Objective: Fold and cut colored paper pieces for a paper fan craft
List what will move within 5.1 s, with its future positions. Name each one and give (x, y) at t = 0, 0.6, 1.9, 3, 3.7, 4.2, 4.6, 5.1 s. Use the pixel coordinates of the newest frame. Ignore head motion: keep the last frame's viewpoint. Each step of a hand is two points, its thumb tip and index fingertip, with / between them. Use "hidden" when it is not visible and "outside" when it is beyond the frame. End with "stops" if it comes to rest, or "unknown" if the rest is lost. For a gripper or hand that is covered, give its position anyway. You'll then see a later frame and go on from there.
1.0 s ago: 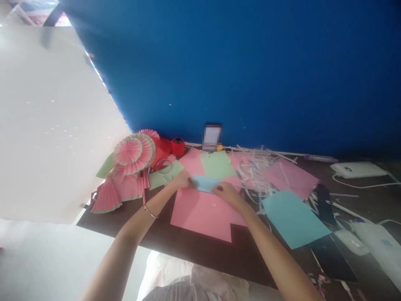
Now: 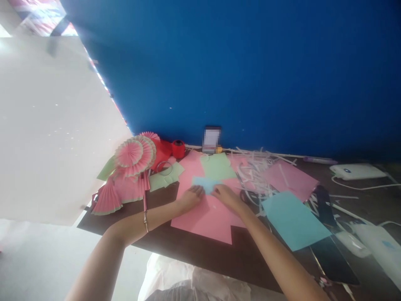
small light blue folded paper: (207, 185) (208, 186) (207, 186) (205, 197) (205, 198) (206, 199) (207, 195) (208, 191)
left hand: (196, 197)/(203, 193) (201, 209)/(204, 192) (199, 194)/(201, 195) (195, 187)/(199, 189) (192, 190)/(195, 191) (192, 195)/(192, 197) (203, 189)/(204, 189) (202, 189)/(204, 190)
right hand: (213, 192)/(218, 196) (220, 192)/(223, 197) (220, 199)/(215, 202) (217, 190)/(216, 194) (221, 198)/(215, 201) (214, 194)/(215, 195) stops

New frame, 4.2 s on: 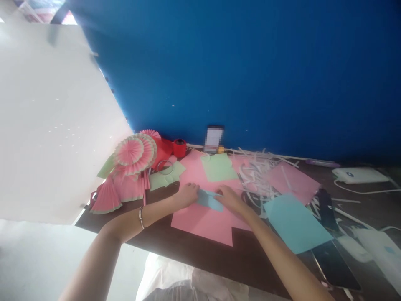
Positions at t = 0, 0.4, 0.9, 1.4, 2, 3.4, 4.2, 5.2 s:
small light blue folded paper: (207, 199) (209, 195) (210, 192) (213, 193) (212, 195) (214, 195) (215, 196) (213, 190)
left hand: (194, 195)/(193, 197) (205, 190)/(205, 189) (204, 190)/(206, 191) (207, 192)/(210, 192) (198, 189)/(200, 191) (213, 192)/(214, 192) (219, 191)/(218, 194) (203, 175)/(202, 174)
right hand: (216, 194)/(217, 195) (219, 193)/(218, 195) (219, 193)/(217, 194) (219, 193)/(216, 196) (221, 191)/(221, 193) (223, 192)/(223, 193) (227, 190)/(229, 192) (229, 187)/(229, 186)

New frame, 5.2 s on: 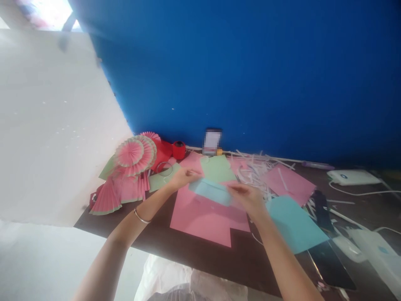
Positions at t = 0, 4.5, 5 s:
small light blue folded paper: (212, 191) (204, 187) (205, 187)
left hand: (202, 177)/(201, 175) (209, 179)/(205, 182) (209, 179)/(205, 181)

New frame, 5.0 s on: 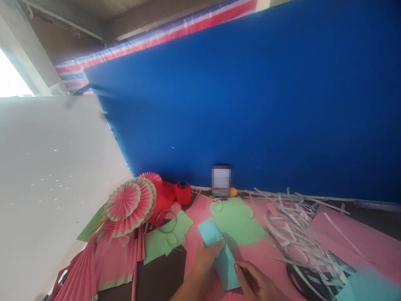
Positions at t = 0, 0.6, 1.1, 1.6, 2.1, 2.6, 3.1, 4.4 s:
small light blue folded paper: (221, 255) (217, 252) (215, 253) (223, 249) (229, 250) (231, 248) (228, 251) (227, 250)
left hand: (224, 239)/(220, 241) (218, 236)/(218, 233) (207, 225)/(208, 228) unknown

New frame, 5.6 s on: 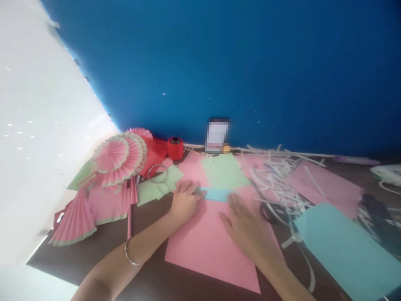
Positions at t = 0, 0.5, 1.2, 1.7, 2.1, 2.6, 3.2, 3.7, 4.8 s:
small light blue folded paper: (215, 195) (213, 194) (217, 195) (219, 195) (220, 194) (220, 194) (222, 194) (217, 194) (218, 202)
left hand: (192, 198)/(205, 194) (203, 203)/(206, 194) (214, 213)/(216, 195) (220, 223)/(219, 198) (220, 221)/(218, 198) (218, 215)/(220, 199) (217, 214)/(217, 195) (208, 207)/(208, 190) (203, 193)/(204, 196)
right hand: (221, 215)/(227, 195) (226, 212)/(222, 196) (230, 197)/(231, 196) (232, 195)/(233, 200) (235, 199)/(233, 200) (232, 195)/(235, 200) (237, 196)/(239, 189) (236, 203)/(227, 199) (237, 200)/(231, 199)

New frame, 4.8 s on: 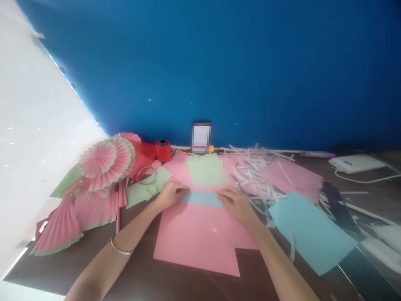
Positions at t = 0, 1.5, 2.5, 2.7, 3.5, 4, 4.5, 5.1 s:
left hand: (189, 190)/(191, 193) (189, 191)/(190, 192) (186, 192)/(190, 196) (189, 196)/(193, 199) (192, 197)/(199, 195) (191, 197)/(196, 197) (188, 188)/(185, 184) (191, 192)/(192, 194)
right hand: (220, 195)/(215, 194) (215, 196)/(215, 197) (211, 199)/(209, 191) (212, 201)/(207, 198) (212, 203)/(203, 201) (213, 200)/(206, 202) (215, 195)/(214, 198) (215, 197)/(213, 193)

